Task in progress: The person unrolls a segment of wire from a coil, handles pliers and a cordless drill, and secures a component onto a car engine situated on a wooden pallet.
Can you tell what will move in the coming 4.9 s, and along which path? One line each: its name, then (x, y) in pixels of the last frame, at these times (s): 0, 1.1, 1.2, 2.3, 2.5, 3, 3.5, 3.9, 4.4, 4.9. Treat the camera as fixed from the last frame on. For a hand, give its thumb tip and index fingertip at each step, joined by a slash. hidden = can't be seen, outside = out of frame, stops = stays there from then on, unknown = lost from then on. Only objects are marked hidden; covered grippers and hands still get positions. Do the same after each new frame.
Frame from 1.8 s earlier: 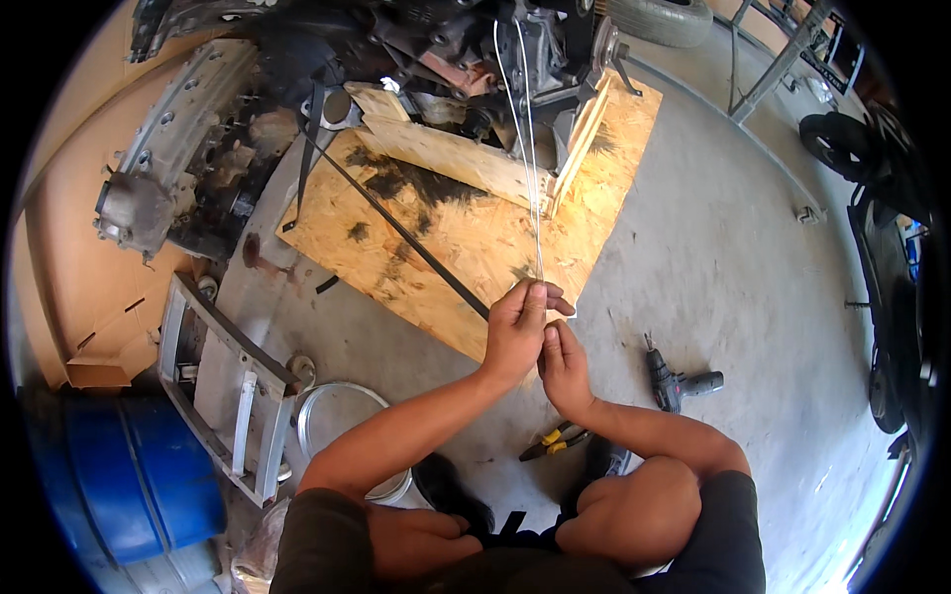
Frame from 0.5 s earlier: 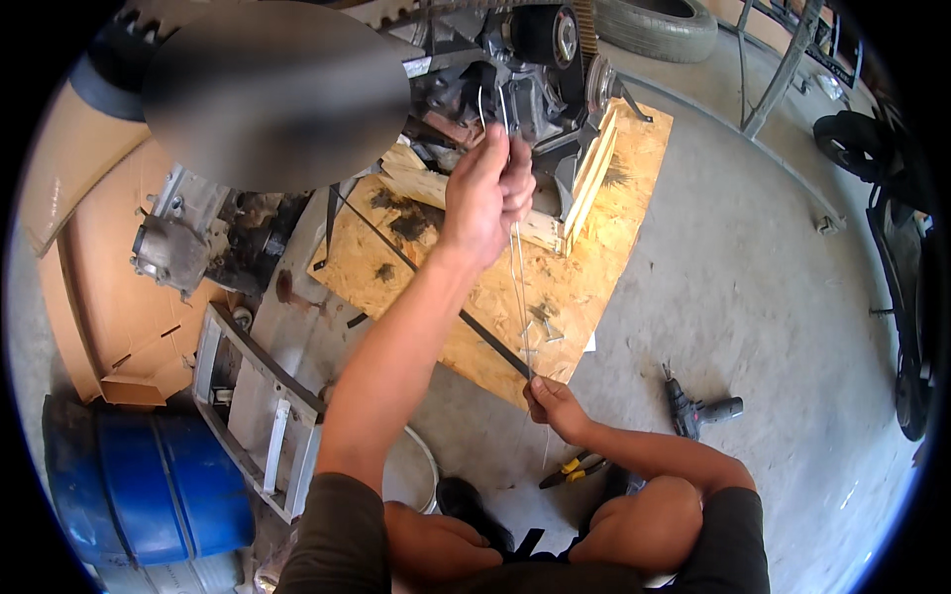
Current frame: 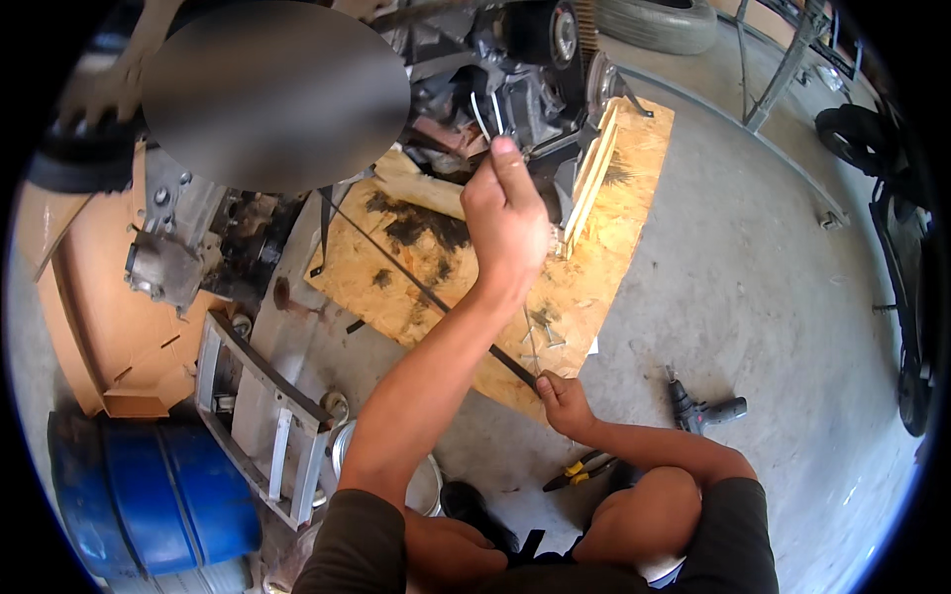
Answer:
doubled length of silver wire: (526, 304) (527, 314) (528, 311) (534, 232) (531, 238) (516, 255) (520, 261) (513, 259) (529, 261) (547, 257)
small screw with washer: hidden hidden hidden hidden hidden hidden hidden (528, 359) (532, 379) (534, 385)
left hand: (501, 144)/(527, 181) (510, 163)/(526, 214) (507, 165)/(523, 215) (403, 261)/(403, 262) (461, 291)/(442, 271) (534, 350)/(535, 353) (532, 370)/(537, 376) (529, 368)/(530, 375) (532, 383)/(535, 389) (534, 387)/(534, 385)
right hand: (538, 379)/(541, 394) (538, 369)/(541, 385) (539, 368)/(542, 385) (553, 349)/(553, 368) (551, 345)/(551, 365) (545, 364)/(533, 372) (539, 374)/(540, 375) (567, 347)/(568, 338) (556, 380)/(563, 376) (550, 375)/(558, 378)

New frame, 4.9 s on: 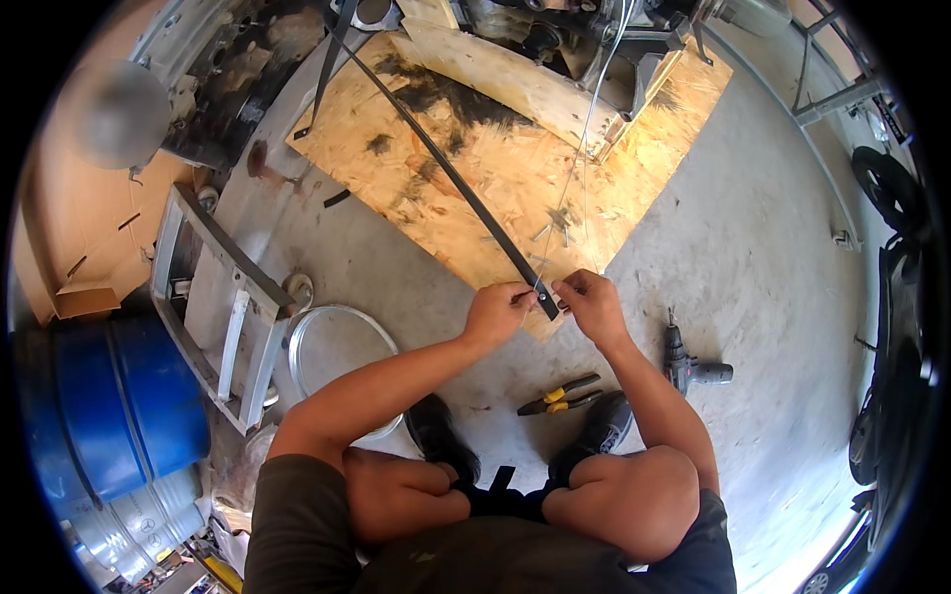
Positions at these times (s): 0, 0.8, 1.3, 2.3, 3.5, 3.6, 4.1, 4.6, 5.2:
doubled length of silver wire: (578, 156) (587, 156) (586, 151) (570, 165) (572, 172) (573, 173) (582, 177) stops
small screw with washer: (532, 293) (541, 297) (556, 317) (551, 327) stops
left hand: (533, 295)/(531, 293) (544, 303)/(543, 303) (550, 326)/(551, 331) (552, 334)/(555, 339) (556, 351)/(549, 337) (555, 352)/(547, 336) (554, 355)/(551, 343) (537, 353)/(541, 341) (544, 346)/(544, 338)
right hand: (555, 285)/(561, 291) (609, 276)/(611, 278) (569, 298)/(572, 304) (560, 309)/(562, 314) (554, 317)/(557, 318) (553, 317)/(556, 318) (556, 311)/(563, 315) stops

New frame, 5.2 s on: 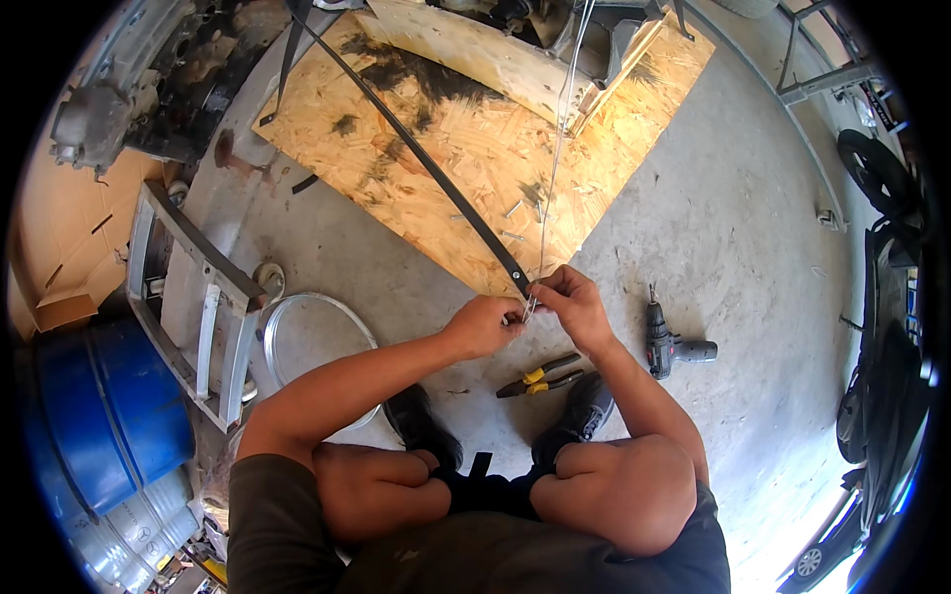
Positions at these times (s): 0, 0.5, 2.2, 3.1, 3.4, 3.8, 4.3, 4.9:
doubled length of silver wire: (557, 148) (545, 142) (493, 128) stops
black cordless drill: (664, 345) (664, 345) (664, 345) (671, 348) (646, 331) (629, 315) (609, 305) (677, 350)
small screw with washer: (528, 309) (525, 302) (523, 259) (526, 261) (523, 261) (519, 260) (523, 260) (493, 254)
left hand: (522, 326)/(521, 318) (529, 313)/(524, 322) (523, 264)/(521, 255) (522, 266)/(521, 260) (523, 267)/(520, 260) (521, 263)/(519, 255) (522, 266)/(520, 263) (499, 260)/(495, 254)
right hand: (535, 287)/(541, 290) (532, 288)/(536, 291) (567, 308)/(569, 290) (660, 377)/(675, 346) (649, 375)/(650, 345) (631, 363)/(629, 334) (621, 351)/(617, 327) (654, 384)/(652, 369)

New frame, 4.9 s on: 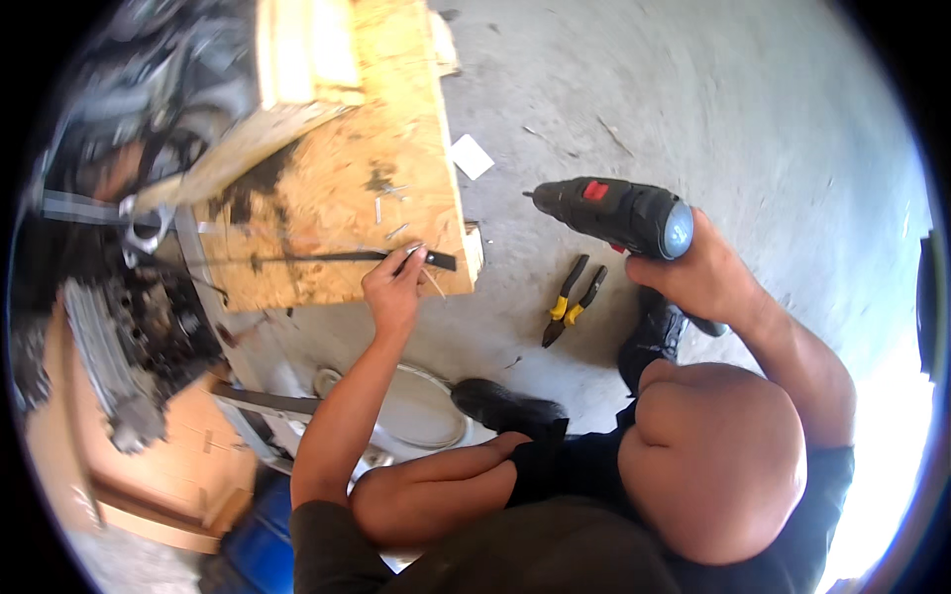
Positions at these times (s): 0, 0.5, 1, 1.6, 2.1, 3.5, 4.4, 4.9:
black cordless drill: (617, 212) (634, 208) (493, 271) (435, 292) (483, 248) (393, 295) (381, 303) (386, 302)
small screw with washer: (415, 249) (407, 281) (425, 267) (438, 251) (444, 251) (448, 247) (458, 238) (459, 234)
left hand: (421, 251)/(420, 245) (416, 282)/(413, 273) (431, 272)/(425, 265) (438, 256)/(434, 245) (442, 255)/(439, 241) (449, 254)/(445, 245) (458, 251)/(456, 242) (461, 248)/(458, 238)
right hand: (638, 265)/(629, 243) (656, 254)/(657, 239) (571, 308)/(561, 280) (524, 310)/(518, 280) (546, 277)/(551, 253) (477, 309)/(486, 278) (471, 304)/(470, 279) (473, 304)/(478, 272)

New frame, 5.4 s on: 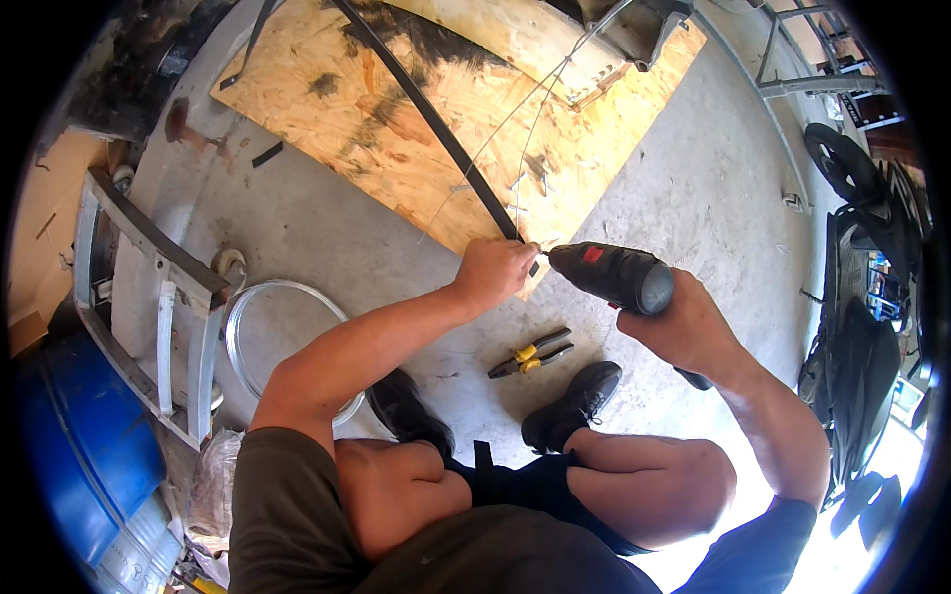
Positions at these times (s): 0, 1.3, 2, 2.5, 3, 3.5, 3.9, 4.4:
black cordless drill: (612, 275) (596, 274) (598, 264) (598, 261) (594, 260) (600, 268) (636, 274) (638, 269)
left hand: (530, 260)/(527, 259) (531, 260)/(532, 259) (528, 262)/(535, 254) (528, 261)/(533, 252) (529, 262)/(533, 253) (621, 360)/(595, 256) (659, 326)/(632, 230) (655, 318)/(628, 223)
right hand: (630, 319)/(632, 298) (629, 319)/(627, 289) (631, 312)/(633, 288) (634, 308)/(631, 282) (634, 303)/(624, 272) (639, 317)/(636, 274) (639, 337)/(653, 264) (631, 335)/(639, 258)

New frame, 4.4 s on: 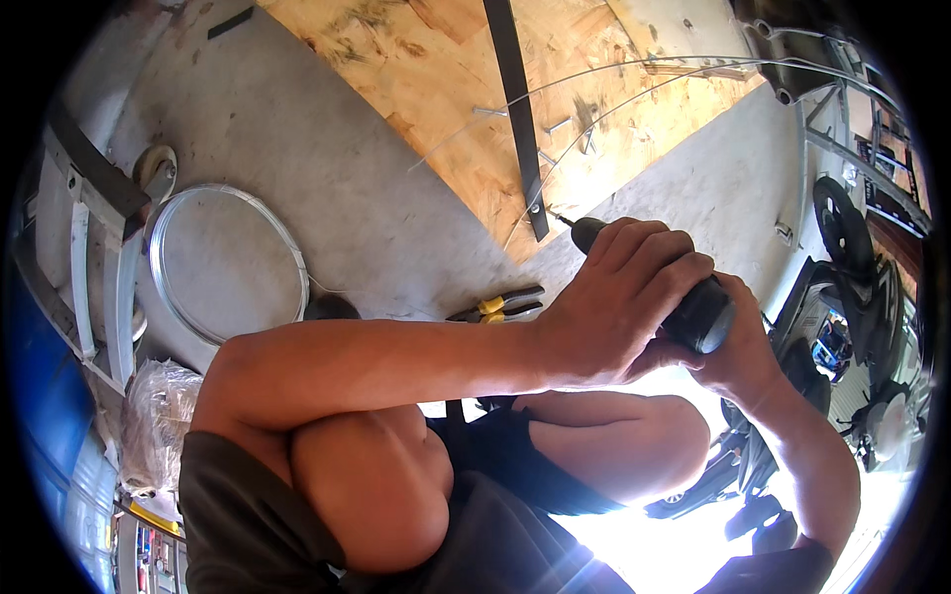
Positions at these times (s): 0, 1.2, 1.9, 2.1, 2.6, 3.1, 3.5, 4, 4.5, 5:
doubled length of silver wire: (661, 74) (661, 74) (640, 30) (687, 36) (759, 138) (778, 104) (744, 119) (721, 131) (725, 127) (711, 129)
black cordless drill: (687, 304) (633, 290) (608, 289) (611, 304) stops
left hand: (683, 361)/(713, 266) (461, 139)/(455, 109) (504, 228)/(490, 223) (516, 215)/(507, 200) (522, 248)/(518, 244) (526, 277)/(521, 271) (542, 248)/(542, 244) (550, 226)/(551, 226) (550, 200)/(549, 194) (527, 201)/(520, 198)
right hand: (645, 360)/(676, 276) (661, 316)/(642, 276) (606, 296)/(620, 269) (569, 274)/(576, 238) (571, 241)/(564, 218) (629, 203)/(630, 178) (568, 208)/(545, 189) (575, 223)/(568, 205) (585, 220)/(577, 207) (568, 222)/(551, 241)

